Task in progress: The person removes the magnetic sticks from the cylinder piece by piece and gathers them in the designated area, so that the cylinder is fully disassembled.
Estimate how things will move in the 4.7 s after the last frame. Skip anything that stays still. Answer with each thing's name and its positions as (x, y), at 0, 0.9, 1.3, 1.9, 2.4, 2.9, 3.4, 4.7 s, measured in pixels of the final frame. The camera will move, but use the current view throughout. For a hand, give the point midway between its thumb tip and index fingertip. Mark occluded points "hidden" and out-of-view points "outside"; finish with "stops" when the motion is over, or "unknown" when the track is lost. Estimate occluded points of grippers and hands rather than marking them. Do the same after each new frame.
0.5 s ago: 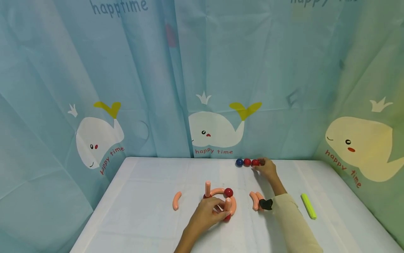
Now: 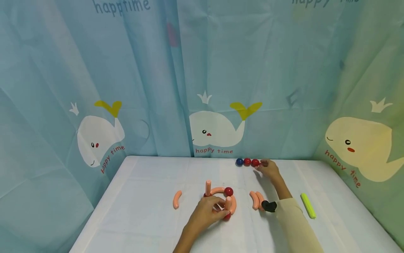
straight peach magnetic stick: (228, 204) (228, 204) (227, 204) (229, 206) (230, 205) (235, 204) (238, 203) (239, 202)
right hand: (267, 165) (243, 180) (234, 202) (235, 207) (236, 209) (239, 205) stops

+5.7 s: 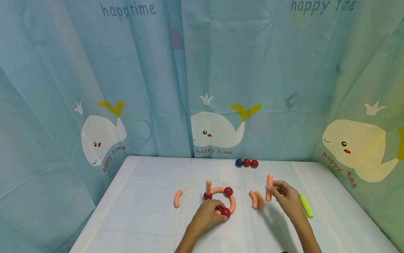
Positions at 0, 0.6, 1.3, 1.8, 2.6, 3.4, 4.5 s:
straight peach magnetic stick: (269, 188) (307, 194) (313, 204) (312, 205) hidden (311, 205) (311, 205)
left hand: (234, 215) (234, 215) (234, 215) (234, 215) (235, 215) (234, 212) (214, 196)
right hand: (276, 184) (316, 190) (321, 203) (320, 205) unknown

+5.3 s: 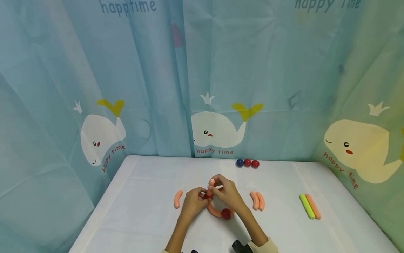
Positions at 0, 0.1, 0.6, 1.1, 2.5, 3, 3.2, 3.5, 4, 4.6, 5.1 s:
straight peach magnetic stick: (211, 187) (212, 187) (217, 186) (218, 186) (219, 186) (227, 182) (234, 182) (252, 181) (299, 189) (320, 202) (318, 206)
right hand: (217, 185) (219, 185) (225, 187) (224, 188) (226, 186) (233, 182) (239, 183) (258, 180) (307, 188) (328, 205) (328, 209)

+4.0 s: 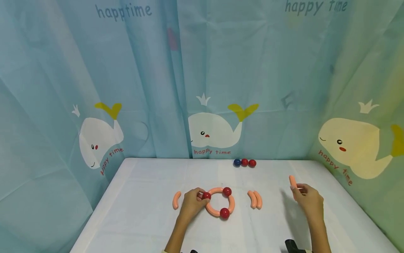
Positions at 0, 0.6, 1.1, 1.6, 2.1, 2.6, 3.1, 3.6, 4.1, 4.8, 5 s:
straight peach magnetic stick: (294, 186) (316, 198) (314, 202) stops
left hand: (215, 198) (215, 197) (215, 197) (215, 197) (215, 197) (214, 199) (222, 211) (226, 214) (226, 214) (226, 214) (223, 215)
right hand: (302, 185) (323, 202) (324, 206) (323, 204) (318, 191) (248, 199) (232, 212) stops

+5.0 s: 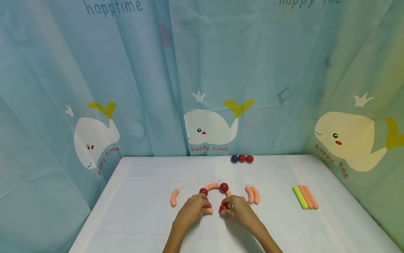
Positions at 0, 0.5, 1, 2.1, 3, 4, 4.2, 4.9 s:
curved peach magnetic stick: (207, 209) (207, 208) (207, 207) (208, 196) (209, 196) (207, 198) (200, 193) (165, 193)
red magnetic ball: (203, 192) (203, 192) (204, 192) (219, 191) stops
curved peach magnetic stick: (213, 186) (213, 186) (213, 186) (228, 197) hidden hidden hidden hidden
red magnetic ball: (224, 187) (224, 187) (224, 186) hidden (234, 212) stops
curved peach magnetic stick: (229, 195) (229, 199) (230, 204) (224, 221) stops
red magnetic ball: (223, 209) (223, 209) (224, 209) (211, 215) stops
left hand: (221, 211) (213, 204) (210, 205) (215, 199) (218, 197) (216, 198) (209, 195) (174, 193)
right hand: (229, 209) (230, 204) (228, 188) (238, 206) (226, 191) stops

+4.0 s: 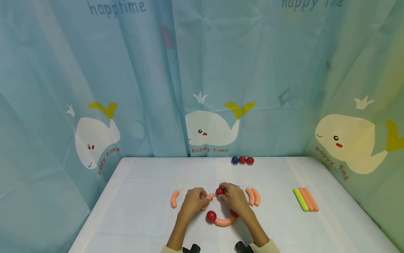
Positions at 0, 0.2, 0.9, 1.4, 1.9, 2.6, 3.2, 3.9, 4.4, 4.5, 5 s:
curved peach magnetic stick: (208, 199) (201, 194) (165, 194) (168, 196) stops
red magnetic ball: (220, 192) (220, 192) (220, 192) (220, 192) (220, 192) (220, 192) (213, 200) (212, 200) (208, 200) (209, 200) (209, 188)
curved peach magnetic stick: hidden hidden hidden hidden hidden (228, 196) (222, 201) stops
curved peach magnetic stick: (224, 222) (224, 222) (225, 222) (224, 222) (224, 222) (225, 222) (229, 226) stops
red magnetic ball: (211, 216) (211, 217) (211, 217) (211, 216) (211, 216) (212, 217) (215, 225) (216, 228) stops
left hand: (216, 199) (210, 196) (175, 194) (177, 193) (177, 193) (188, 186) (214, 200) (221, 203) (218, 201) (218, 201) (218, 189)
right hand: (227, 192) (227, 192) (227, 192) (228, 192) (228, 192) (234, 195) (227, 200) stops

